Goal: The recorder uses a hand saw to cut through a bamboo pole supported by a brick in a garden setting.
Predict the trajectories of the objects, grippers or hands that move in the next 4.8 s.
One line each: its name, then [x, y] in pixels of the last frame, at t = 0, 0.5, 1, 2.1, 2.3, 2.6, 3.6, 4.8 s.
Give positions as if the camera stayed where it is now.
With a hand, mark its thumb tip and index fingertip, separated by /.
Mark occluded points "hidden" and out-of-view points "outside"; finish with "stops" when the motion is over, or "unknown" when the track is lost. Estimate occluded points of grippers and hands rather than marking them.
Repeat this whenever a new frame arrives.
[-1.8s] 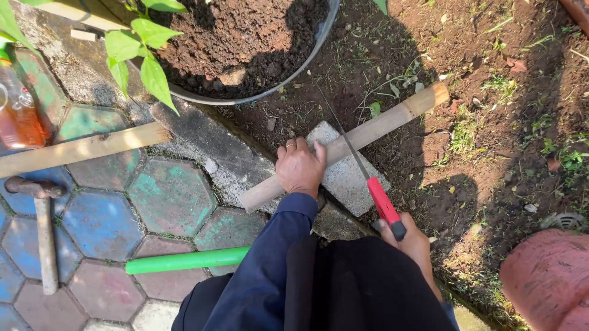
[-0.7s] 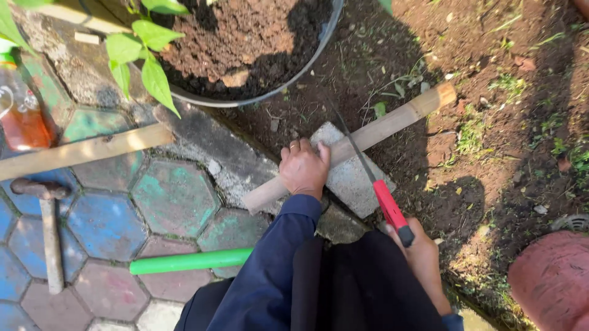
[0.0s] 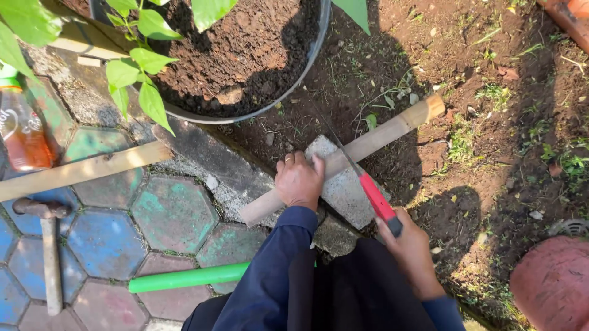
hand saw with red handle: [355, 167] [367, 178] [357, 160] [373, 184] [369, 182] [357, 150] [515, 289] [463, 229]
flat bamboo strip: [343, 158] [348, 145] [347, 151] [347, 142] [344, 146] [346, 146] [338, 147] [340, 147]
left hand: [314, 150]/[302, 156] [315, 150]/[303, 155] [316, 148]/[304, 153] [318, 143]/[306, 149] [317, 141]/[305, 148] [318, 142]/[305, 149] [319, 138]/[305, 142] [337, 166]/[322, 143]
right hand: [379, 221]/[391, 220] [388, 227]/[389, 228] [379, 216]/[389, 218] [391, 235]/[389, 231] [380, 234]/[390, 237] [382, 209]/[393, 210] outside [393, 186]/[394, 171]

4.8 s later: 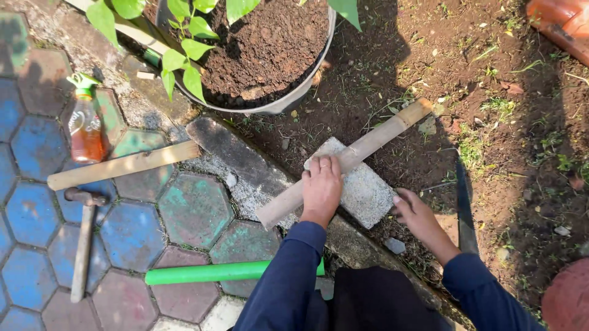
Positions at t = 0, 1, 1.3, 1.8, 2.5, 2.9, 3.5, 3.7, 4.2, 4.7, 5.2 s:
hand saw with red handle: [466, 230] [466, 230] [466, 230] [466, 230] [466, 230] [466, 230] [466, 230] [458, 244] [465, 238] [461, 241] [454, 236]
flat bamboo strip: [346, 160] [312, 151] [323, 155] [337, 146] [334, 173] [328, 183] [332, 186] [333, 186] [358, 178] stops
grey concrete brick: [354, 184] [347, 180] [347, 199] [347, 182] [343, 175] [335, 183] [341, 194] stops
left hand: [343, 177]/[331, 155] [292, 213]/[270, 197] [303, 210]/[283, 192] [313, 208]/[294, 189] [323, 199]/[312, 177] [314, 214]/[301, 193] [311, 218]/[300, 196] [312, 218]/[303, 194] [328, 217]/[322, 191] stops
right hand: [396, 200]/[399, 191] [361, 194]/[388, 171] [352, 226]/[377, 196] [349, 211]/[370, 180] [360, 206]/[376, 171] [350, 216]/[364, 193] [377, 229]/[391, 203] [447, 272]/[461, 259] [465, 317]/[478, 303] [449, 291]/[468, 278] [447, 286]/[462, 271]

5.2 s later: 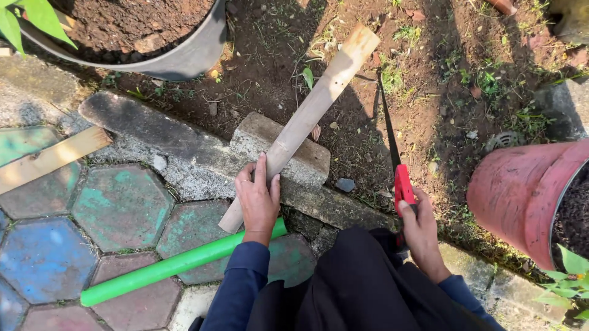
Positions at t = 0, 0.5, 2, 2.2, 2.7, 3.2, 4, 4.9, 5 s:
hand saw with red handle: [397, 160] [397, 169] [362, 162] [337, 186] [349, 198] [366, 198] [355, 210] [348, 183] [322, 168]
flat bamboo strip: [300, 127] [308, 134] [295, 137] [294, 143] [294, 140] [308, 122] [306, 134] stops
left hand: [277, 177]/[261, 154] [276, 171]/[239, 153] [262, 172]/[221, 157] [263, 176]/[226, 161] [255, 167]/[220, 162] [225, 154]/[205, 174] [236, 152]/[213, 172] stops
right hand: [402, 205]/[410, 188] [396, 229]/[409, 214] [408, 228]/[407, 217] [389, 234]/[390, 215] [397, 247]/[398, 225] [408, 246]/[412, 236] [393, 254]/[397, 246] [393, 230]/[391, 219] [365, 221]/[369, 207]

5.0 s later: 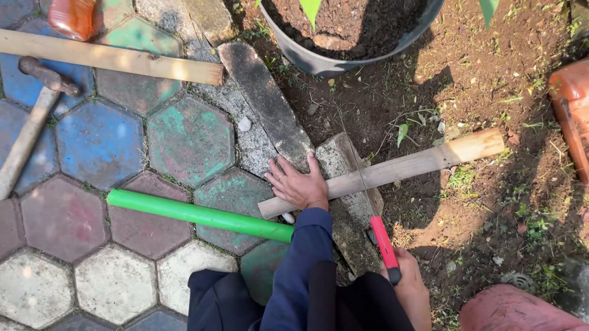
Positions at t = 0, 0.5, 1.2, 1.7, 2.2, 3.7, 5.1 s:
hand saw with red handle: [372, 207] [367, 200] [371, 227] [363, 205] [359, 193] [371, 223] [379, 246]
right hand: [382, 272]/[391, 263] [375, 267]/[387, 258] [385, 284]/[384, 268] [378, 264]/[385, 250] [374, 264]/[381, 250] [388, 287]/[394, 272] [391, 300]/[400, 285]

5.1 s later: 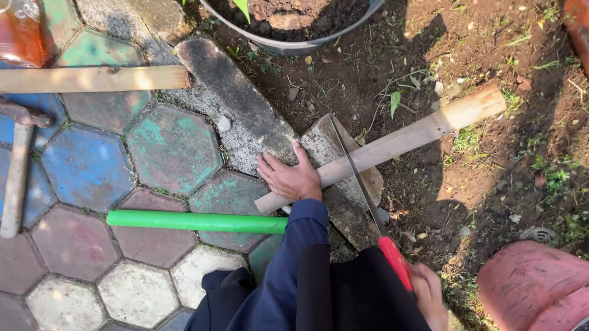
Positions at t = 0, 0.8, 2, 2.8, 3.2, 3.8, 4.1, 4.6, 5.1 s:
hand saw with red handle: [378, 223] [359, 190] [351, 172] [364, 195] [370, 208] [354, 176] [359, 186] [351, 170] [354, 170]
right hand: [395, 277]/[403, 262] [377, 262]/[386, 247] [373, 242]/[384, 227] [380, 259]/[390, 245] [389, 271]/[397, 255] [377, 245]/[390, 229] [383, 258]/[391, 245] [372, 239]/[384, 229] [378, 252]/[388, 236]

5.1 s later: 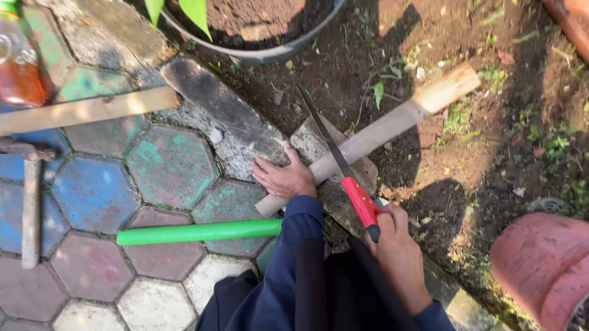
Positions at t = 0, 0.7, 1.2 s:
hand saw with red handle: [343, 168] [354, 187] [337, 162]
right hand: [375, 247]/[384, 230] [378, 248]/[389, 235] [371, 233]/[382, 219]

